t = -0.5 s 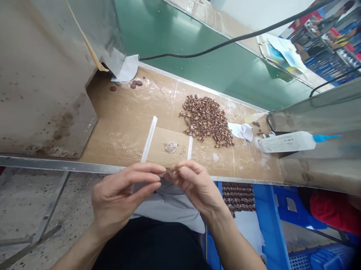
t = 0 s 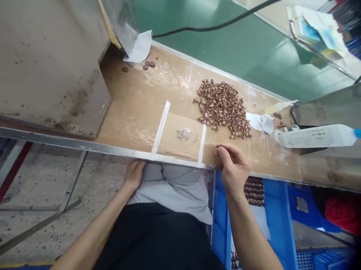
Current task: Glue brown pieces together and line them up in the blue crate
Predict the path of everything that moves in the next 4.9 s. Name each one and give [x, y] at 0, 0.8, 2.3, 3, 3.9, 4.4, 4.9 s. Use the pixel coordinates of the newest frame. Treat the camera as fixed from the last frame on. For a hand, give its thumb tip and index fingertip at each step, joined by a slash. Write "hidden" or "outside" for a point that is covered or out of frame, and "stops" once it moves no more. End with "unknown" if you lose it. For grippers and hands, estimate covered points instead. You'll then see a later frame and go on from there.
flat brown oval piece: [172, 170] [163, 181] [176, 167] [177, 178] [167, 133] [162, 132] [160, 133]
small brown and gold piece: [218, 146] [216, 149] [180, 164] [183, 175] [215, 137] [191, 132] [182, 133]
left hand: [146, 160]/[151, 168] [161, 179]/[162, 179] [174, 171]/[175, 163] [177, 178]/[177, 177] [167, 134]/[168, 128] [160, 131]/[163, 127] [159, 131]/[163, 127]
right hand: [220, 148]/[221, 145] [219, 152]/[219, 149] [187, 161]/[177, 161] [186, 175]/[181, 171] [220, 138]/[216, 137] [199, 134]/[193, 130] [192, 135]/[181, 133]

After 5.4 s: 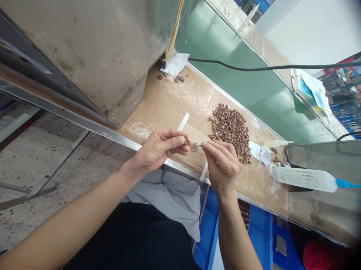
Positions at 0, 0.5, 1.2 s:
flat brown oval piece: [187, 141] [188, 141] [194, 145]
left hand: [187, 139]/[188, 137] [189, 140]/[190, 138] [193, 143]/[190, 141]
right hand: [207, 149]/[200, 145] [208, 149]/[201, 145] [209, 147]/[210, 142]

